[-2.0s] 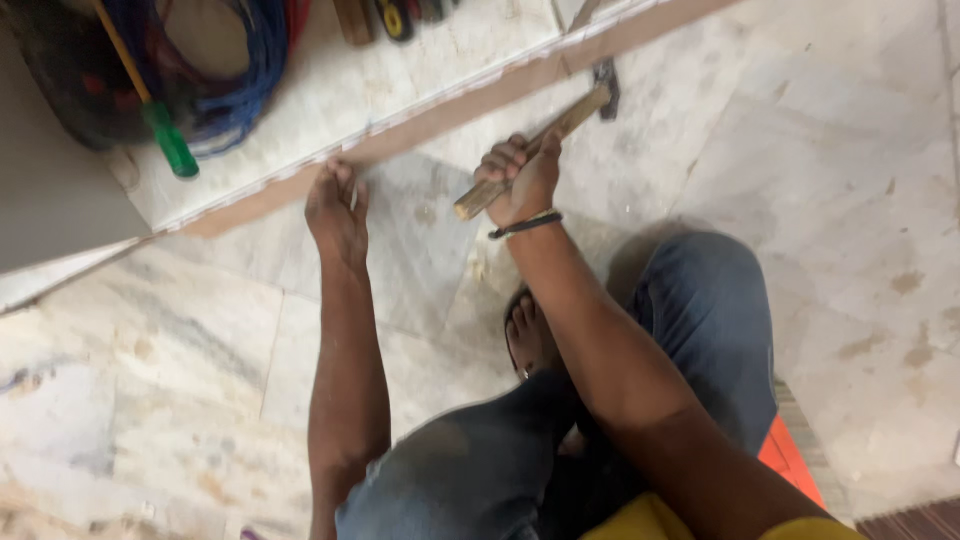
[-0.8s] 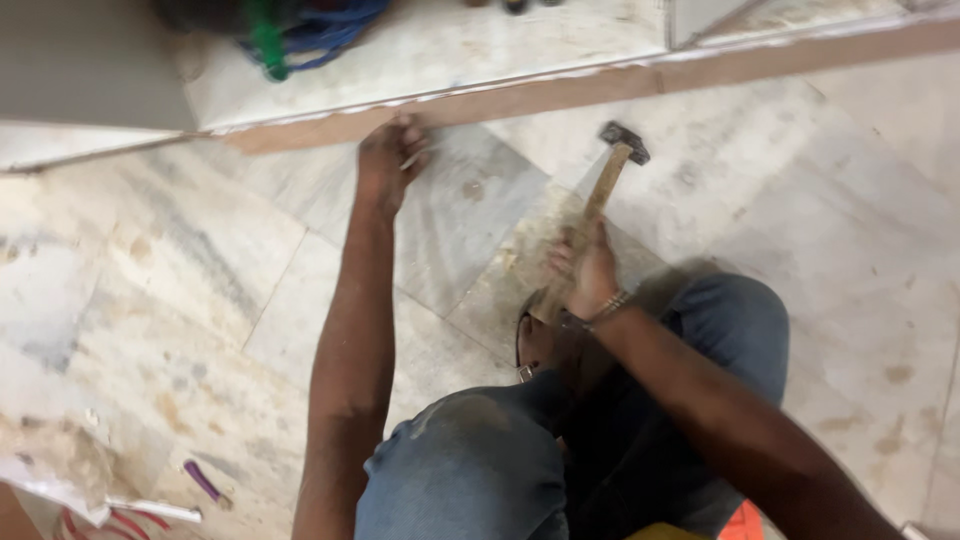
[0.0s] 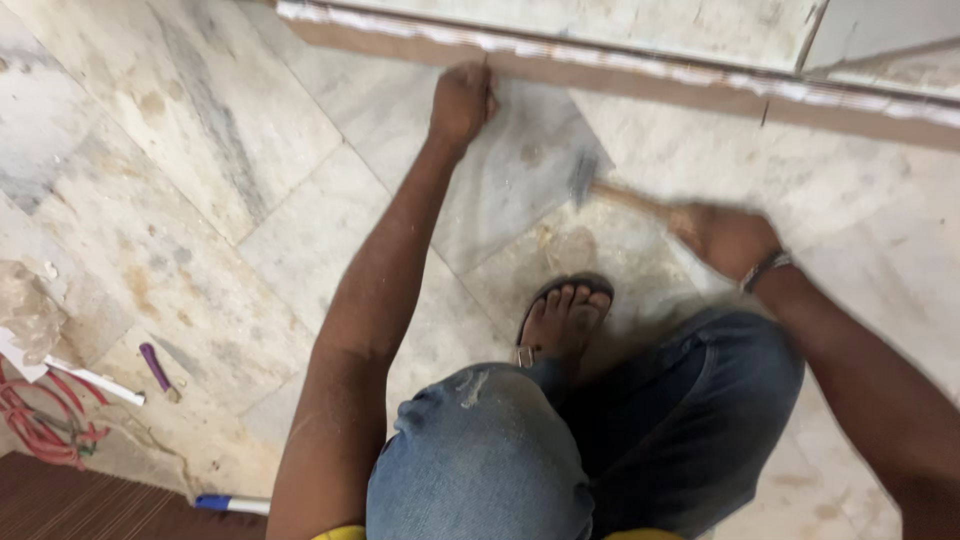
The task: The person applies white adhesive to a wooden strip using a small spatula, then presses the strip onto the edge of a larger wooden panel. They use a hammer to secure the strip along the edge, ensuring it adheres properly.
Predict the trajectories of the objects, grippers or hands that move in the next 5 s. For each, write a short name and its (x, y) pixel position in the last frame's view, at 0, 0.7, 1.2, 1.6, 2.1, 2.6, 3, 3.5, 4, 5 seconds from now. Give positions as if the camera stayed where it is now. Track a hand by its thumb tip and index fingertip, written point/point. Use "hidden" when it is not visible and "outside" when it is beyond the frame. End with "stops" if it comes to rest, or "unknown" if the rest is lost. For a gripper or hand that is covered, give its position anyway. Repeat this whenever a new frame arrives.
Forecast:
wooden-handled hammer: (654, 206) (681, 229) (681, 229) (681, 229) (681, 229) (681, 229) (697, 208) (774, 144) (748, 211) (716, 226)
long wooden strip with white adhesive: (645, 78) (651, 91) (671, 89) (704, 73) (695, 33) (672, 50) (671, 66) (663, 90) (681, 75) (651, 103)
small metal nail: (486, 60) (486, 64) (480, 48) (475, 34) (468, 16) (472, 45) (471, 52) (470, 60) (469, 68) hidden
left hand: (481, 64)/(491, 91) (484, 63)/(486, 87) (484, 56)/(501, 69) (465, 44)/(479, 51) (465, 22)/(472, 29) (470, 52)/(482, 64) (463, 74)/(475, 75) (471, 98)/(476, 101) (454, 73)/(472, 80) (466, 69)/(462, 88)
right hand: (675, 227)/(684, 206) (768, 115)/(745, 118) (775, 121)/(769, 125) (794, 95)/(822, 98) (766, 56)/(912, 60) (702, 150)/(728, 137) (708, 231)/(720, 210) (772, 163)/(802, 153) (741, 235)/(753, 212) (730, 95)/(738, 97)

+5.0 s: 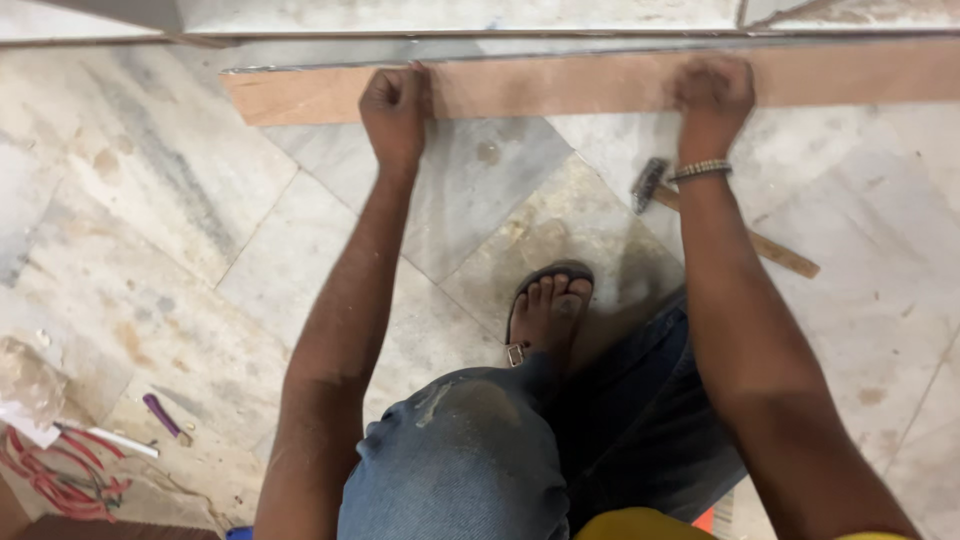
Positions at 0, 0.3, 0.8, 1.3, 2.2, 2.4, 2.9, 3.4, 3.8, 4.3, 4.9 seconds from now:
long wooden strip with white adhesive: (615, 81) (580, 83) (548, 78) (515, 75) (567, 52) (574, 58) (603, 42) (608, 48) (612, 44) (621, 39) (597, 35)
left hand: (416, 67)/(415, 88) (422, 89)/(429, 89) (432, 84)/(441, 91) (443, 87)/(461, 92) (420, 78)/(437, 80) (415, 75)/(431, 78) (400, 53)/(419, 61) (401, 42)/(417, 62) (404, 40)/(424, 57) (400, 52)/(417, 64) (344, 87)/(355, 85)
right hand: (698, 63)/(706, 65) (738, 75)/(725, 78) (749, 55)/(724, 60) unknown

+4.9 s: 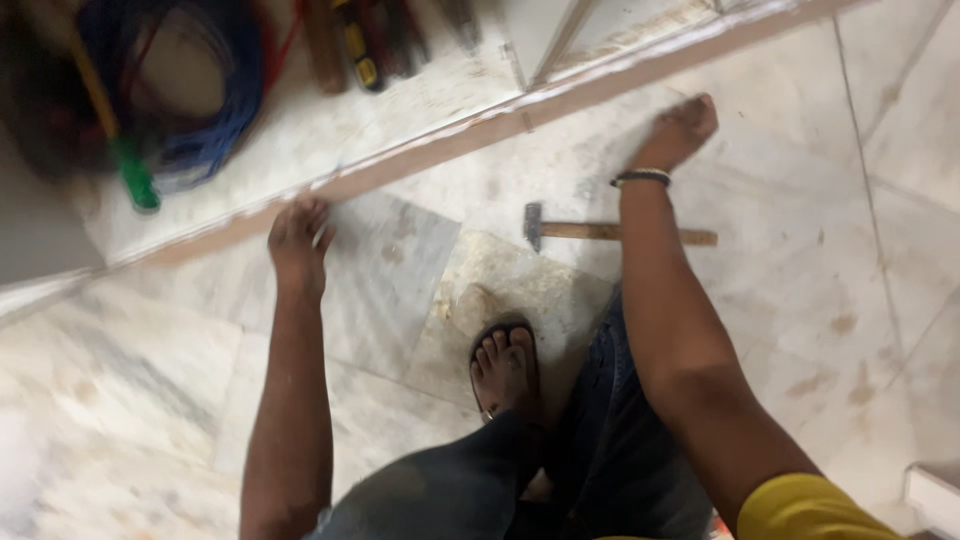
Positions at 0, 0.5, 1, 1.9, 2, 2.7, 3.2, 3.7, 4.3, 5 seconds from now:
wooden-handled hammer: (606, 231) (559, 215) (648, 230) (580, 241) (571, 218) (546, 225) (556, 229) (562, 258) (541, 269) (557, 285)
long wooden strip with white adhesive: (487, 132) (450, 81) (463, 136) (477, 208) (468, 197) (505, 173) (508, 171) (514, 196) (498, 162) (498, 176)
left hand: (300, 206)/(309, 203) (190, 155)/(209, 152) (293, 199)/(290, 173) (346, 261)/(334, 242) (317, 263)/(331, 265) (309, 218)/(326, 224) (319, 225)/(334, 236) (332, 225)/(346, 232) (303, 217)/(320, 220) (370, 222)/(383, 236)
right hand: (704, 96)/(692, 103) (557, 230)/(572, 203) (675, 219)/(623, 231) (584, 207)/(562, 225) (598, 197)/(574, 216) (577, 211)/(547, 221) (580, 221)/(551, 237) (590, 243)/(558, 252) (559, 258)/(530, 262) (581, 299)/(579, 271)

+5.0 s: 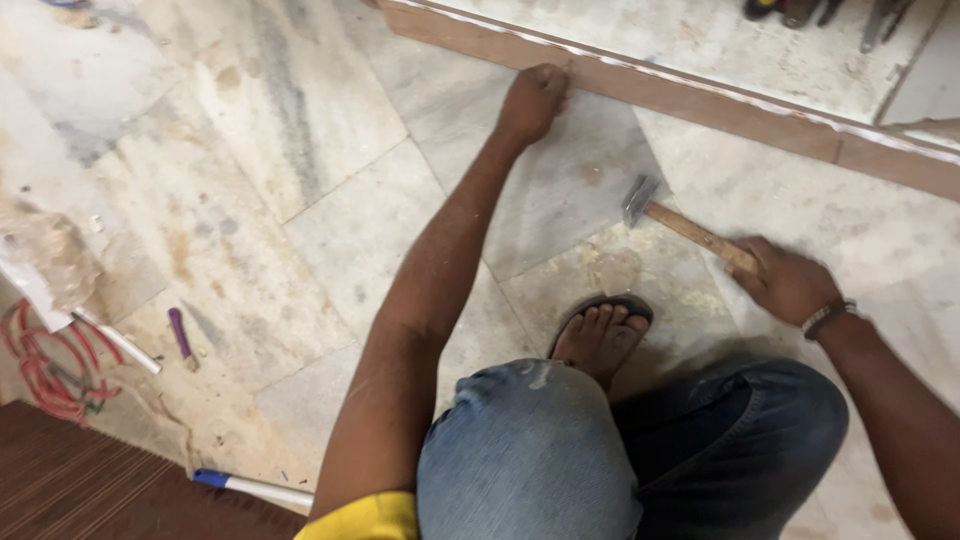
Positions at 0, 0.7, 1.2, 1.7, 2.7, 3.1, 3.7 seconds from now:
wooden-handled hammer: (708, 241) (692, 246) (694, 246) (685, 235) stops
small metal nail: (569, 64) (553, 77) (576, 58) (559, 67) (575, 108) (568, 99) (562, 58)
left hand: (567, 70)/(566, 93) (549, 81)/(550, 106) (576, 60)/(569, 87) (557, 78)/(551, 96) (575, 114)/(547, 131) (564, 101)/(560, 113) (561, 61)/(566, 72)
right hand: (732, 270)/(739, 240) (713, 267)/(725, 245) (706, 269)/(725, 258) (698, 255)/(720, 242) (707, 269)/(724, 251) (712, 262)/(731, 250) (711, 256)/(734, 254)

